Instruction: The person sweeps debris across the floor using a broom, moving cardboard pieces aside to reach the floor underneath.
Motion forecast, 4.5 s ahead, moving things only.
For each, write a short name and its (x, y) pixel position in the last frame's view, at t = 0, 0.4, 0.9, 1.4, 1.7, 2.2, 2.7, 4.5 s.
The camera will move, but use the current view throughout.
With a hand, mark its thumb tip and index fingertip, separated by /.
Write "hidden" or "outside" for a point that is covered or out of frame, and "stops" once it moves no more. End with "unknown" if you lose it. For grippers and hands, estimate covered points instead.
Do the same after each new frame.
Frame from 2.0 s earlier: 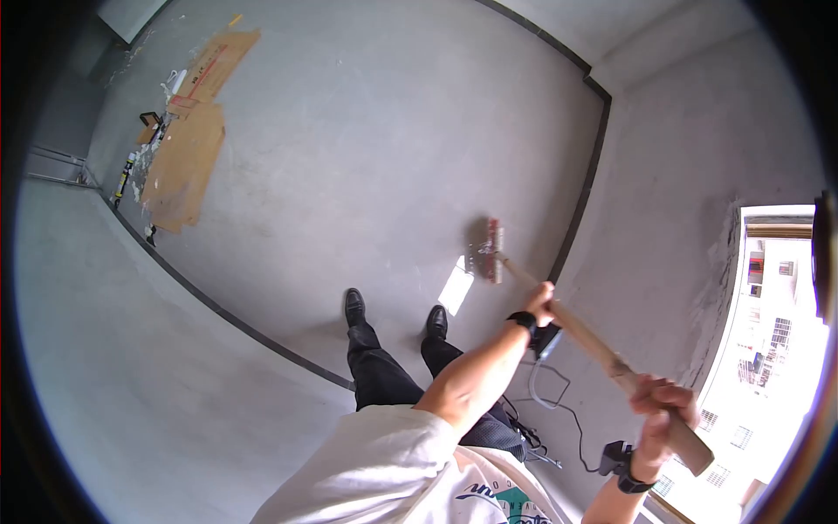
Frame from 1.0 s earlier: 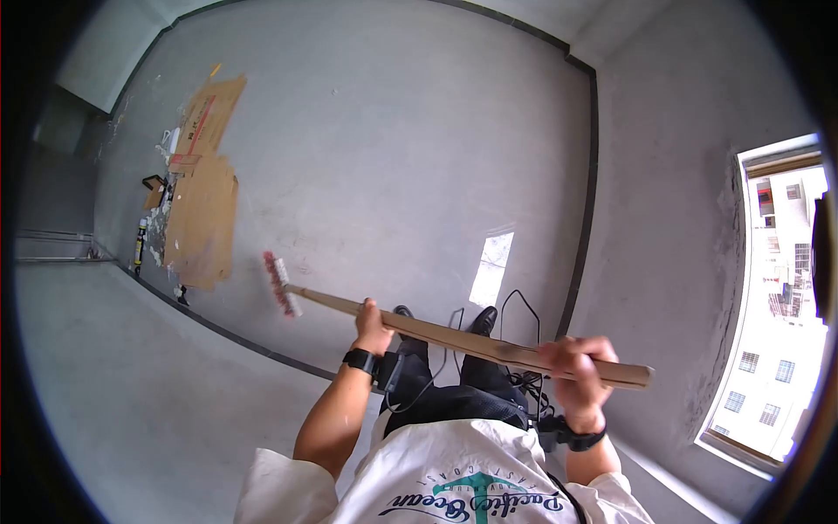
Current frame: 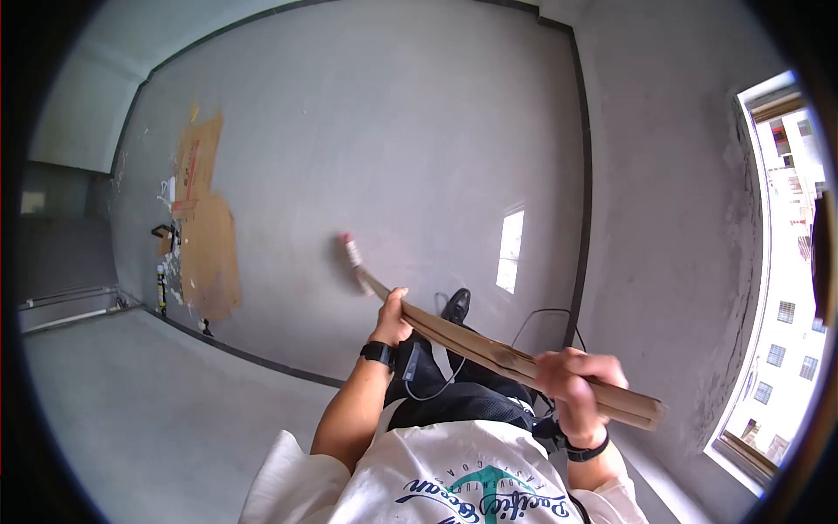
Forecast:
wooden broom with red bristles: (426, 324) (519, 272) (451, 187) (304, 182) (368, 84) (309, 113) outside (257, 25)
left hand: (404, 289)/(406, 295) (482, 232)/(482, 243) (450, 186)/(450, 194) (324, 194)/(328, 201) (416, 103)/(425, 111) (318, 151)/(322, 157) (425, 40)/(427, 38) (264, 62)/(270, 68)
right hand: (573, 381)/(571, 368) (723, 367)/(720, 345) (536, 117)/(535, 102) (410, 72)/(406, 74) outside outside/(347, 1) outside outside

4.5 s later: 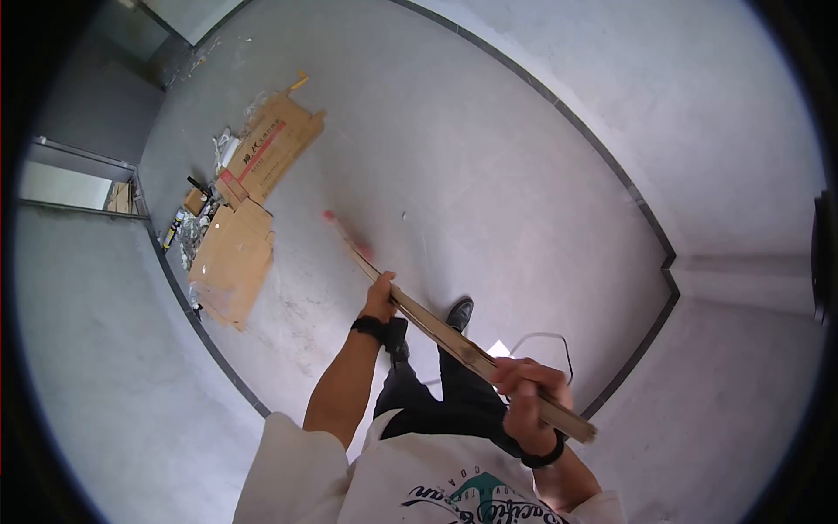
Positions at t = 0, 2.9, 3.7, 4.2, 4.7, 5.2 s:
wooden broom with red bristles: (416, 314) (433, 11) (253, 101) (262, 183) (184, 197) (260, 291)
left hand: (394, 273)/(397, 279) (442, 45)/(446, 51) (270, 127)/(282, 129) (297, 204)/(305, 201) (190, 191)/(200, 182) (295, 297)/(298, 291)
right hand: (531, 381)/(529, 369) outside outside (185, 110)/(187, 115) (83, 103)/(84, 112) (158, 243)/(160, 248)

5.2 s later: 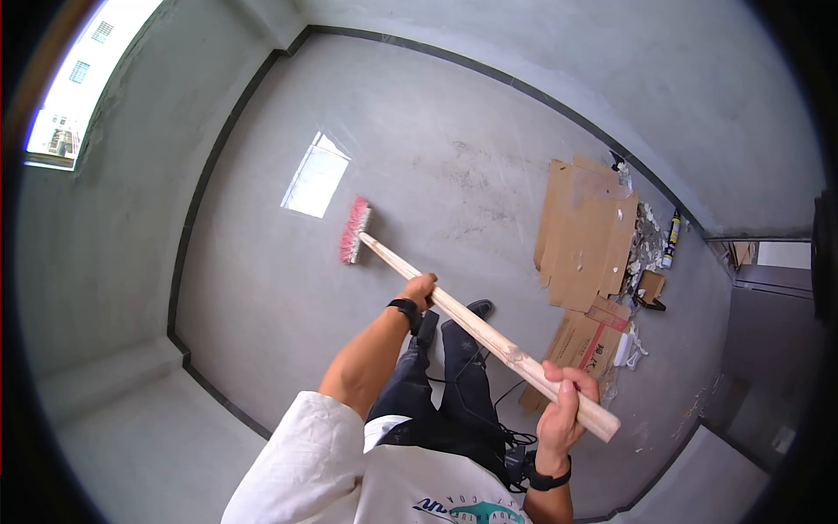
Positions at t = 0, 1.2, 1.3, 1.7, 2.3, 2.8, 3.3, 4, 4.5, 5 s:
wooden broom with red bristles: (448, 304) (479, 133) (522, 131) (599, 94) (472, 91) (632, 105) (572, 90) (599, 74) (587, 71) (685, 123)
left hand: (440, 277)/(440, 283) (471, 157)/(469, 168) (522, 159)/(521, 172) (606, 122)/(607, 142) (462, 116)/(464, 127) (624, 117)/(620, 133) (542, 107)/(539, 115) (568, 84)/(563, 95) (557, 87)/(549, 97) (659, 157)/(663, 153)
right hand: (580, 384)/(581, 372) (614, 122)/(608, 119) (672, 110)/(665, 108) unknown

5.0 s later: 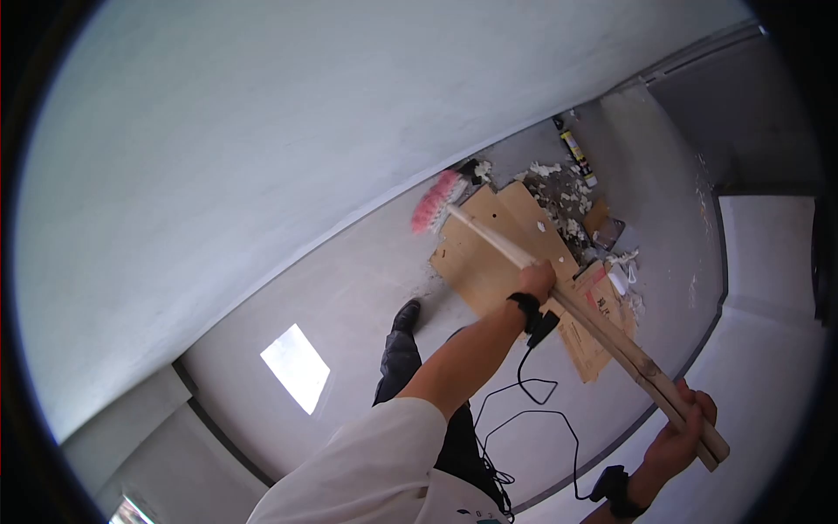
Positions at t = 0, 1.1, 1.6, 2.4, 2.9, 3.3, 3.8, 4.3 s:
wooden broom with red bristles: (560, 293) (443, 483) (422, 439) (512, 336) (576, 320) (499, 383) (404, 452) (482, 352)
plain brown cardboard sheet: (498, 249) (498, 249) (529, 334) (611, 252) (658, 256) (600, 199) stops
printed cardboard with red tape: (596, 318) (596, 318) (596, 318) (624, 344) (644, 348) (598, 303) stops
yellow and black spray can: (576, 153) (576, 153) (576, 153) (595, 170) (619, 192) stops
small brown cardboard box: (596, 216) (596, 216) (596, 216) (650, 256) (682, 276) (633, 222) stops
left hand: (543, 289)/(543, 273) (443, 498)/(430, 490) (422, 455)/(416, 452) (353, 323)/(353, 321) (356, 317)/(356, 318) (436, 332)/(427, 336) (395, 333)/(384, 334) (362, 315)/(354, 315)
right hand: (697, 409)/(697, 394) outside (376, 520)/outside (456, 418)/(444, 429) (542, 377)/(529, 394) (459, 512)/(449, 522) outside (437, 450)/(425, 458)

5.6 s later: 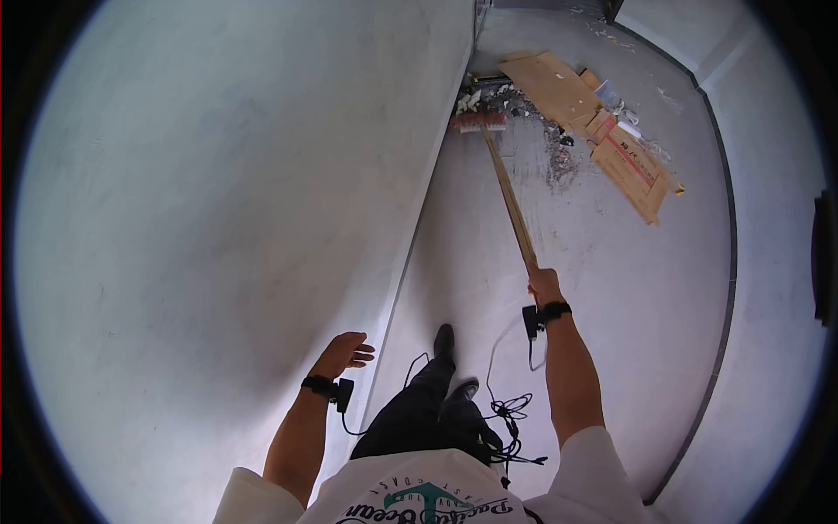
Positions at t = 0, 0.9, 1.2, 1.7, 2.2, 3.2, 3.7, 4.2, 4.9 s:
wooden broom with red bristles: (509, 199) (498, 438) (516, 301) (526, 378) (510, 365) outside (441, 469) outside outside
left hand: (362, 335)/(367, 338) (397, 349)/(398, 354) (375, 336)/(376, 338) (395, 338)/(396, 342) (415, 355)/(414, 357) (445, 522)/(441, 522) (452, 431)/(450, 429) outside (466, 481)/(462, 479)
right hand: (531, 265)/(533, 290) outside (532, 406)/(530, 423) (530, 522)/outside (506, 483)/(504, 494) outside outside outside outside

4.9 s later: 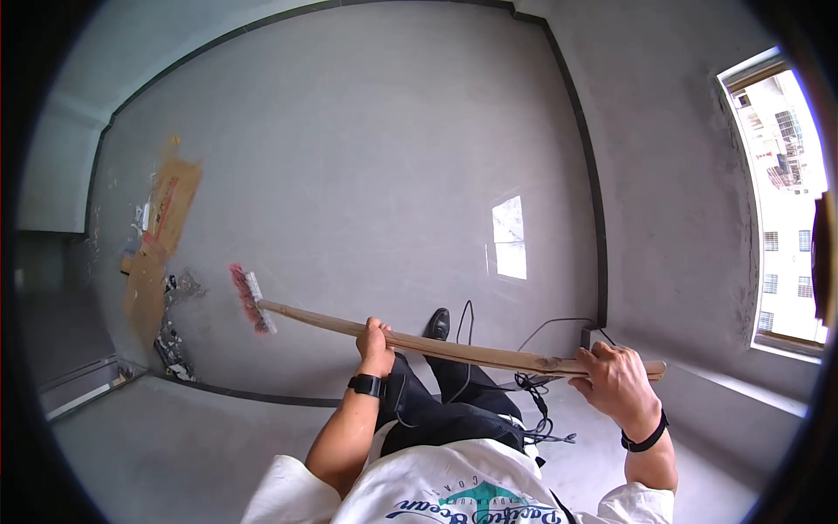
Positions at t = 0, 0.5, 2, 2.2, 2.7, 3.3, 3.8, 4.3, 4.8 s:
wooden broom with red bristles: (419, 345) (571, 235) (346, 72) (333, 87) (181, 127) (281, 85) (181, 158) (238, 118) (275, 134)
printed cardboard with red tape: (170, 207) (170, 207) (170, 207) (170, 207) (113, 169) (139, 196) stops
small yellow scrap: (175, 140) (175, 140) (175, 140) (175, 140) (126, 118) (157, 131) stops
left hand: (381, 315)/(382, 320) (529, 202)/(529, 214) (380, 72)/(383, 84) (365, 78)/(362, 99) (209, 159)/(218, 157) (267, 246)/(275, 242) (312, 284)/(321, 283) (357, 284)/(363, 279) (350, 294)/(356, 291)
right hand: (580, 383)/(589, 362) (711, 307)/(718, 264) outside (418, 11)/(418, 9) (230, 88)/(235, 81) outside (225, 108)/(227, 103) (317, 20)/(311, 20) (350, 38)/(340, 39)

